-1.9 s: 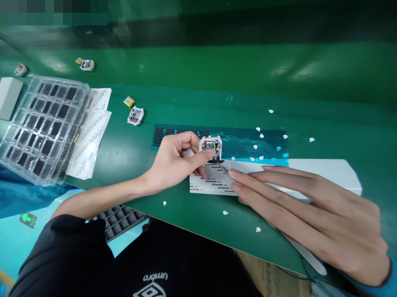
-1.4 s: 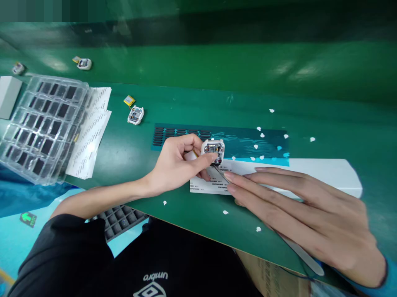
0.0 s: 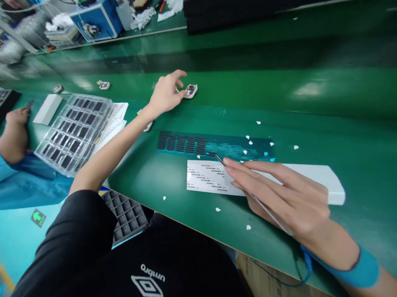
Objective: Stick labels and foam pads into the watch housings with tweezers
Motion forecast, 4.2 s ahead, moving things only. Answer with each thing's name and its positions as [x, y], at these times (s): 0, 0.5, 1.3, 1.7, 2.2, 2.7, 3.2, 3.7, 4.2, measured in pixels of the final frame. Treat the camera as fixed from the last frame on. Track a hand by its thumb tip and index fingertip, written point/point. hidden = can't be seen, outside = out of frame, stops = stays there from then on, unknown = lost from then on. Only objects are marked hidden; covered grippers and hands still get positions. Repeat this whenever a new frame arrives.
metal tweezers: [253, 196] [252, 197] [261, 187] [284, 205] [249, 185] [247, 191] [248, 191] [246, 195] [239, 190]
white watch housing with battery: [148, 125] [142, 123] [210, 117] [209, 136] [213, 169] [211, 167] [207, 172] stops
left hand: [183, 96]/[188, 82] [152, 125]/[140, 117] [197, 106]/[187, 95] [214, 128]/[208, 128] [216, 173]/[217, 176] [215, 166]/[224, 161] [213, 173]/[215, 174] [221, 175]/[218, 174] [214, 176]/[208, 167]
right hand: [240, 175]/[228, 162] [242, 178]/[231, 171] [245, 171]/[231, 160] [252, 179]/[242, 160] [224, 170]/[222, 158] [237, 171]/[223, 167] [236, 172]/[218, 171] [237, 172]/[224, 163] [235, 176]/[220, 166]

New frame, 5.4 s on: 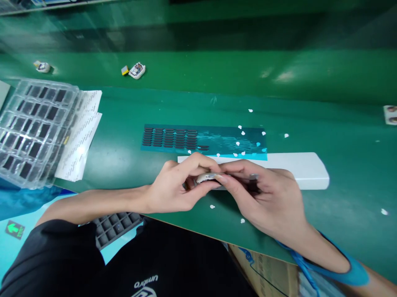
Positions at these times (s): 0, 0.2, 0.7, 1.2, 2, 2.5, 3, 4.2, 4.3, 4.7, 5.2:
metal tweezers: [253, 180] [292, 171] [259, 160] [255, 160] [293, 155] [286, 157] [280, 155] [264, 143] [253, 146] [251, 148] [252, 149]
white watch housing with battery: [208, 178] [212, 178] [211, 180] [208, 180] [215, 175] [218, 177] [216, 178] [191, 141] [194, 145] [197, 161] [197, 161]
left hand: [219, 184]/[213, 177] [219, 181]/[220, 174] [208, 179]/[215, 182] [204, 179]/[213, 181] [212, 185]/[230, 167] [216, 189]/[231, 166] [211, 190]/[230, 170] [193, 138]/[197, 135] [193, 145]/[197, 144] [196, 159]/[197, 159] [193, 159]/[197, 159]
right hand: [216, 173]/[214, 174] [250, 157]/[223, 173] [242, 155]/[274, 188] [232, 160]/[256, 186] [270, 152]/[253, 161] [257, 154]/[241, 168] [254, 154]/[238, 168] [243, 141]/[234, 152] [232, 146]/[227, 159] [230, 149]/[223, 161] [230, 149]/[222, 159]

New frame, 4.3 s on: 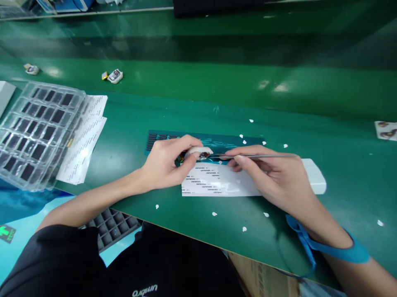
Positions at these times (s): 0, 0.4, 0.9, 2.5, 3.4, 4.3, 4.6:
metal tweezers: [256, 156] [254, 158] [255, 159] [275, 192] [240, 204] stops
white watch housing with battery: [198, 153] [200, 168] [200, 171] [189, 121] [194, 147] [199, 149] [200, 149]
left hand: [198, 153]/[201, 152] [200, 167]/[201, 166] [197, 166]/[201, 166] [190, 128]/[190, 129] [205, 149]/[182, 154] [209, 150]/[194, 146] [207, 153]/[195, 144]
right hand: [236, 156]/[230, 168] [234, 158]/[227, 170] [233, 159]/[225, 167] [247, 173]/[241, 161] [232, 190]/[211, 181] [226, 188]/[210, 174] [225, 183]/[210, 170]

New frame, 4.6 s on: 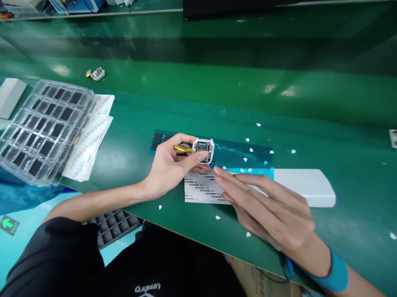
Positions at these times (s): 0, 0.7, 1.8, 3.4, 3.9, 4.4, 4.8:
metal tweezers: [244, 210] [279, 183] [276, 170] hidden hidden hidden [260, 228]
white watch housing with battery: [203, 151] [135, 87] stops
white watch housing with battery: hidden hidden outside hidden hidden hidden [204, 218]
blue film sheet of black foam pads: [216, 153] [216, 153] [234, 155] [239, 157] stops
left hand: [214, 155]/[201, 147] [185, 135]/[180, 125] [212, 180]/[220, 159] [207, 155]/[204, 152] [208, 155]/[203, 154] [203, 151]/[204, 150] [213, 189]/[231, 173]
right hand: [230, 187]/[218, 173] [256, 168]/[255, 157] [259, 159]/[251, 147] [362, 43]/[394, 53] [360, 55]/outside unknown

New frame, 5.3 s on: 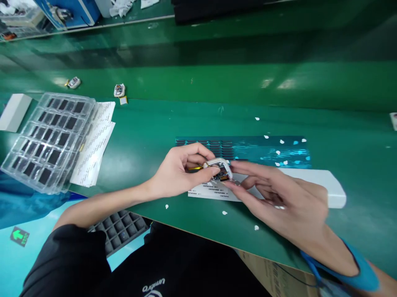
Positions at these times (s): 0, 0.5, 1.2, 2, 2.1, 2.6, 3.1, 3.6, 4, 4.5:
metal tweezers: [269, 209] [271, 202] [254, 201] [239, 204] [236, 199] [254, 193] [248, 205] [303, 167] [250, 205] [231, 209]
white watch housing with battery: [218, 170] [218, 173] [214, 173] [209, 173] [210, 172] [216, 179] [217, 184] [213, 178] stops
left hand: [222, 173]/[214, 165] [223, 177]/[226, 170] [219, 173]/[224, 167] [216, 171]/[224, 169] [215, 171]/[223, 169] [224, 179]/[227, 178] [228, 186]/[228, 181] [225, 181]/[226, 177] [222, 184]/[219, 172] [222, 184]/[217, 178]
right hand: [231, 176]/[229, 164] [235, 177]/[229, 175] [231, 176]/[225, 175] [240, 183]/[219, 174] [244, 181]/[217, 173] [245, 175]/[226, 174] [237, 186]/[225, 167] [273, 162]/[267, 131] [247, 190]/[237, 168] [237, 187]/[226, 165]

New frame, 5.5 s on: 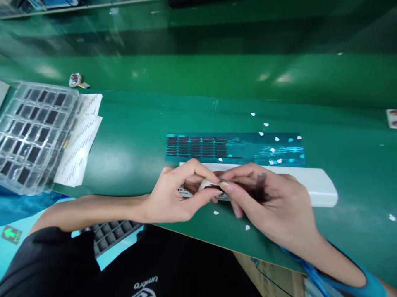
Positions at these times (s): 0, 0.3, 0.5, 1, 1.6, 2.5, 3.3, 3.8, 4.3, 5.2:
metal tweezers: [261, 183] [255, 173] [259, 169] [269, 160] [267, 157] [298, 167] [280, 169] [280, 170] [392, 128] [300, 151]
white watch housing with battery: [212, 188] [213, 183] [213, 188] [209, 191] [209, 191] [215, 181] [218, 185] [216, 185] [215, 191] [227, 174]
left hand: [224, 194]/[216, 186] [221, 184]/[218, 177] [227, 192]/[221, 187] [213, 189]/[214, 187] [207, 188]/[213, 184] [217, 190]/[230, 172] [217, 199]/[231, 174] [213, 191]/[227, 174] [212, 189]/[228, 189] [225, 174]/[227, 172]
right hand: [221, 177]/[223, 188] [234, 169]/[244, 207] [262, 155]/[240, 188] [247, 157]/[246, 180] [245, 156]/[241, 178] [281, 155]/[250, 178] [262, 159]/[241, 170] [253, 161]/[234, 179] [336, 126]/[309, 137] [279, 156]/[261, 157]

